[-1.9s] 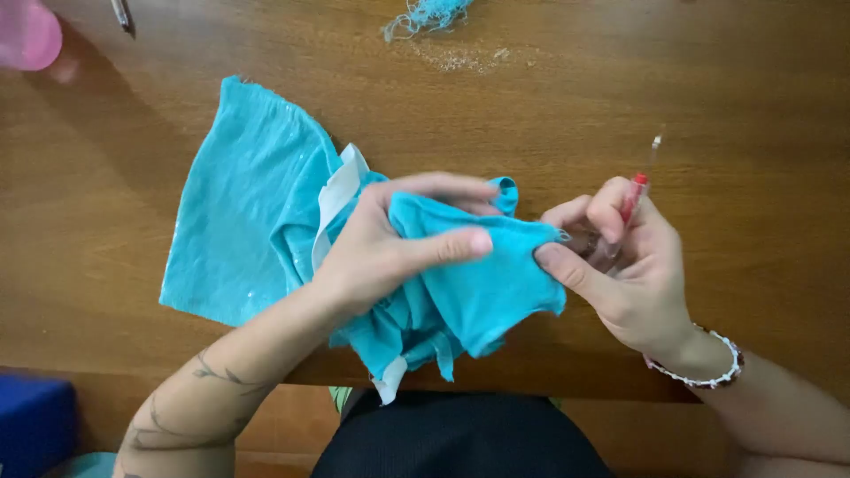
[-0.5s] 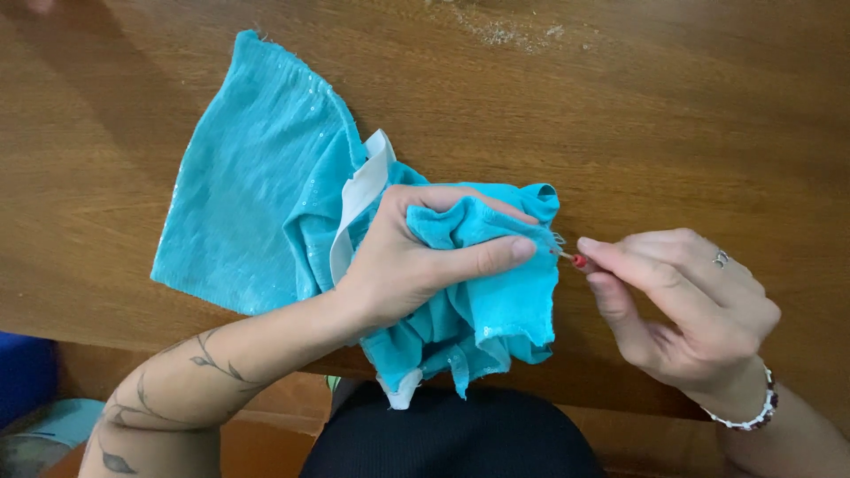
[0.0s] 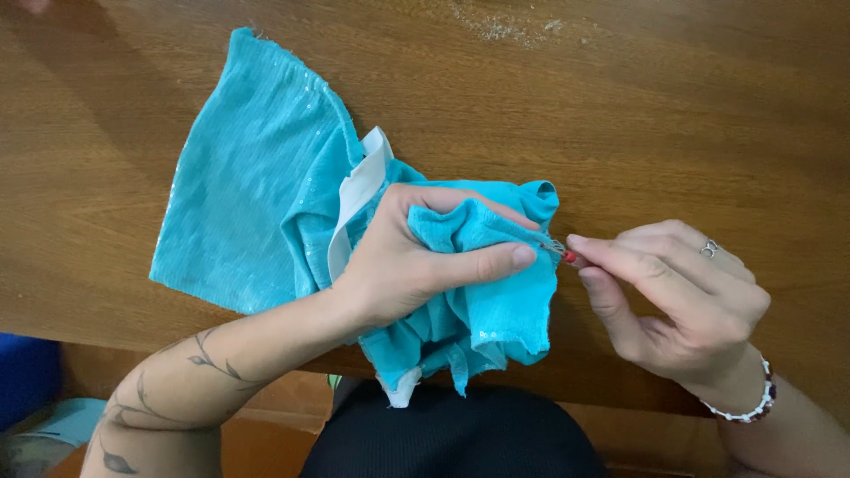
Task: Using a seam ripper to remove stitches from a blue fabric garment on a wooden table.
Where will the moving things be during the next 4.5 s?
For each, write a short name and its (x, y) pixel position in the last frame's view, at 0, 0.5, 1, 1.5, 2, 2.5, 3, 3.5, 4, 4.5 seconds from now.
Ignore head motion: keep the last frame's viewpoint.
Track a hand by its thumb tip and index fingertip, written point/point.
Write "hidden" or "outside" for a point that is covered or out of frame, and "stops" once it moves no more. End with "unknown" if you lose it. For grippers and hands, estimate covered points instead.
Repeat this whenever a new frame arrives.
red and clear seam ripper: (578, 260) (574, 264) (574, 268) (572, 272) (577, 260) (549, 267) (577, 244) (578, 260) (574, 265) (570, 265)
left hand: (528, 257)/(534, 239) (532, 264)/(538, 245) (532, 266)/(541, 248) (535, 273)/(545, 252) (532, 269)/(535, 226) (534, 261)/(534, 251) (537, 268)/(544, 238) (535, 267)/(537, 242) (535, 269)/(542, 244) (538, 271)/(545, 247)
right hand: (588, 259)/(578, 242) (585, 262)/(572, 248) (583, 266)/(569, 251) (580, 274)/(568, 253) (595, 262)/(573, 255) (560, 276)/(538, 265) (594, 256)/(568, 240) (587, 264)/(576, 253) (582, 265)/(572, 257) (577, 268)/(567, 257)

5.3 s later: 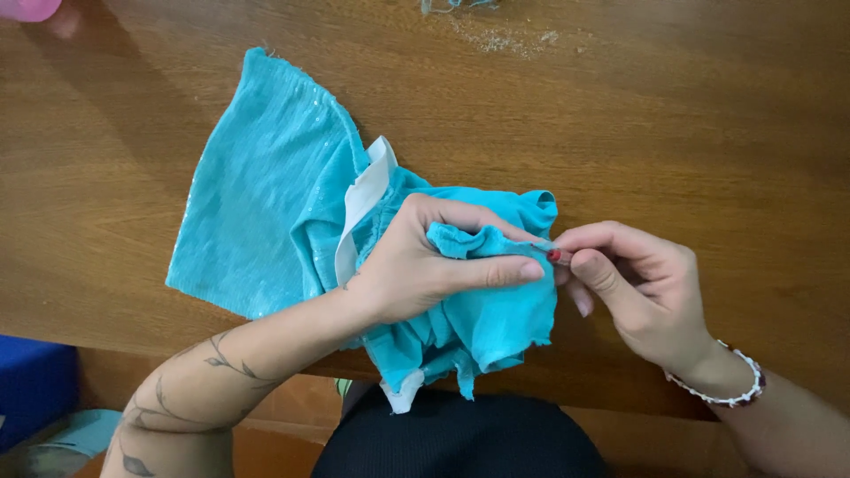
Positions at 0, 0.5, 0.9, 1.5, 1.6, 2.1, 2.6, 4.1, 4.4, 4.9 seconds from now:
turquoise garment with white elastic: (357, 240) (351, 237) (366, 245) (372, 246) (377, 244) (376, 256) (382, 263) (381, 255) stops
red and clear seam ripper: (562, 258) (539, 253) (600, 222) (617, 256) (613, 248) (584, 252) (583, 253) (572, 250) (559, 257) (603, 239)
left hand: (535, 275)/(543, 249) (531, 259)/(526, 257) (543, 305)/(539, 292) (542, 264)/(542, 253) (541, 261)/(545, 248) (539, 252)/(545, 237) (545, 259)/(551, 239) (543, 257)/(545, 219) (535, 254)/(531, 244) (527, 238)/(537, 231)
right hand: (579, 259)/(554, 257) (555, 256)/(533, 256) (615, 234)/(585, 224) (569, 272)/(579, 283) (596, 263)/(572, 238) (593, 254)/(585, 232) (587, 264)/(580, 236) (573, 263)/(568, 242) (560, 274)/(558, 254) (597, 255)/(609, 228)

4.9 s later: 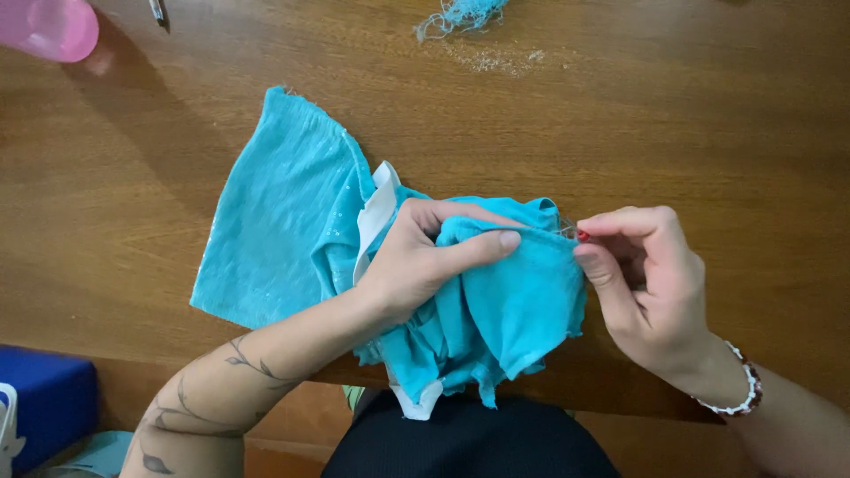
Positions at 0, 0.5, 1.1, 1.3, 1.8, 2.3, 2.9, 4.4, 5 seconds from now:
red and clear seam ripper: (587, 238) (572, 240) (570, 241) (566, 242) (562, 246) (561, 251) (557, 254) (593, 240) (568, 250)
left hand: (512, 240)/(522, 233) (516, 244)/(524, 234) (514, 248)/(526, 232) (514, 247)/(525, 234) (519, 248)/(528, 232) (519, 254)/(528, 238) (521, 258)/(527, 245) (509, 241)/(522, 231) (509, 250)/(525, 232)
right hand: (582, 253)/(592, 226) (578, 241)/(577, 227) (574, 244)/(576, 230) (573, 248)/(571, 231) (568, 248)/(570, 233) (565, 253)/(567, 236) (561, 258)/(563, 241) (556, 260)/(562, 232) (576, 248)/(564, 227)

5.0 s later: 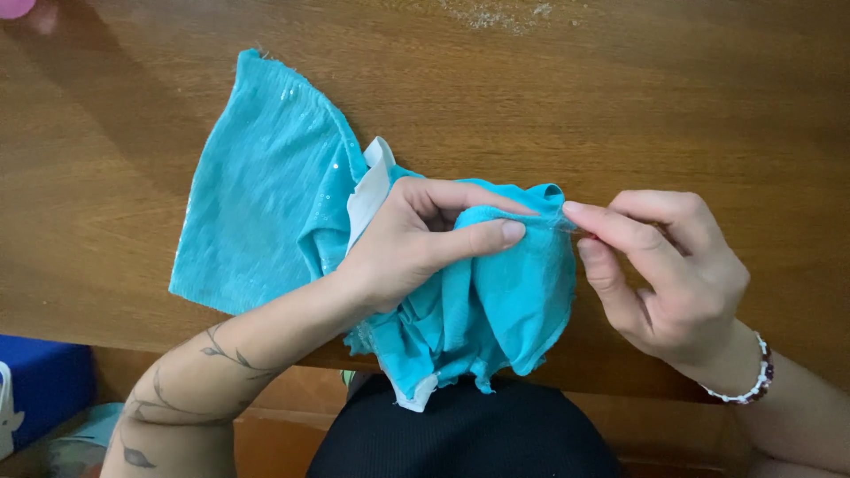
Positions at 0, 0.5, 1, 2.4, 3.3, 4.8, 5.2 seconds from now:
red and clear seam ripper: (582, 234) (566, 230) (569, 231) (559, 237) (574, 240) (607, 220) (568, 228)
left hand: (518, 235)/(536, 214) (522, 236)/(540, 218) (522, 237)/(539, 220) (525, 241)/(539, 226) (525, 241)/(537, 232) (518, 236)/(531, 220) (521, 237)/(539, 215)
right hand: (591, 231)/(578, 208) (574, 227)/(568, 214) (579, 228)/(571, 214) (570, 237)/(562, 217) (569, 244)/(560, 217) (604, 225)/(579, 193) (575, 224)/(572, 214)

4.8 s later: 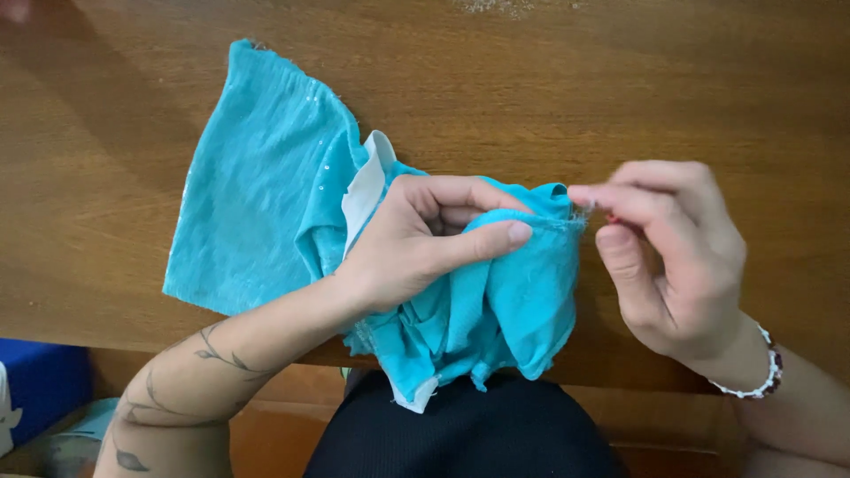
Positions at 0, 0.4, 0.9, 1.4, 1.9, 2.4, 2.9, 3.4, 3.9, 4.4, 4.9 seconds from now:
red and clear seam ripper: (614, 219) (573, 227) (569, 229) (563, 234) (562, 236) (557, 242) stops
left hand: (521, 236)/(535, 219) (525, 237)/(544, 213) (524, 240)/(545, 214) (527, 246)/(546, 220) (530, 245)/(547, 222) (531, 248)/(544, 234) (533, 251)/(544, 237) (531, 252)/(541, 245) (534, 255)/(544, 247) (531, 263)/(545, 249) (531, 261)/(544, 244)
right hand: (610, 225)/(584, 191) (581, 223)/(578, 213) (578, 223)/(571, 216) (571, 233)/(565, 219) (578, 242)/(561, 219) (573, 241)/(558, 224) (571, 243)/(558, 225) (567, 243)/(551, 229) stops

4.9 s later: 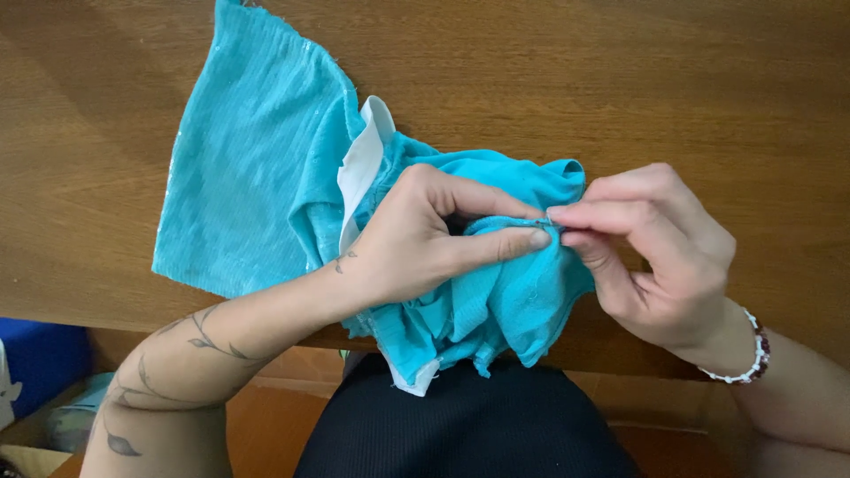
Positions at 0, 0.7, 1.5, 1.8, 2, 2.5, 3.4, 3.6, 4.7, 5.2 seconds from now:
turquoise garment with white elastic: (363, 208) (360, 211) (368, 215) (402, 219) (407, 220) (406, 219) (395, 211) (394, 207) (405, 206) (405, 215)
red and clear seam ripper: (563, 228) (565, 223) (646, 215) (716, 223) (739, 232) (745, 260) (638, 247) (636, 248) (609, 245) (599, 247)
left hand: (540, 244)/(553, 225) (504, 211)/(518, 203) (562, 240)/(565, 193) (550, 241)/(542, 238) (545, 247)/(547, 233) (535, 222)/(523, 215) (563, 244)/(515, 233) (566, 245)/(497, 232) (564, 246)/(484, 240) (565, 245)/(486, 240)
right hand: (573, 231)/(561, 213) (536, 230)/(539, 227) (575, 237)/(584, 208) (639, 225)/(645, 217) (658, 230)/(666, 219) (658, 243)/(667, 231) (596, 254)/(585, 248) (594, 254)/(585, 246) (620, 251)/(611, 227) (610, 253)/(604, 231)

